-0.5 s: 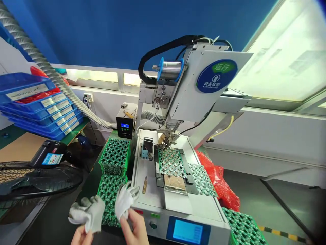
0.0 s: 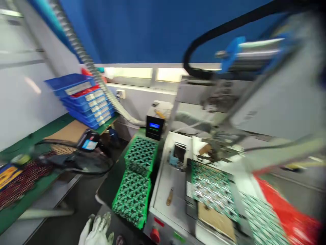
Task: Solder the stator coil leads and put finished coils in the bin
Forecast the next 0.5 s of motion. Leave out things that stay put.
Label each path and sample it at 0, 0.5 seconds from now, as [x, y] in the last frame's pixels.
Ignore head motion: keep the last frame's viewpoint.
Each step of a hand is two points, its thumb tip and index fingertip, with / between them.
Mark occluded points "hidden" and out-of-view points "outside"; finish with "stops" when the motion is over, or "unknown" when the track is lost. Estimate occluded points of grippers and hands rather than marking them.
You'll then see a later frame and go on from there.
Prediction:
white work glove: [102, 236] outside

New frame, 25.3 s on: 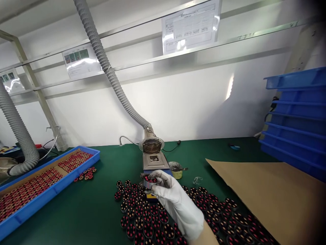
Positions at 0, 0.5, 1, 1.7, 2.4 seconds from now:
right hand: [153, 189]/[151, 177] [150, 191]/[148, 179] [151, 191]/[149, 178] [147, 188]/[145, 182] [146, 178]/[144, 169]

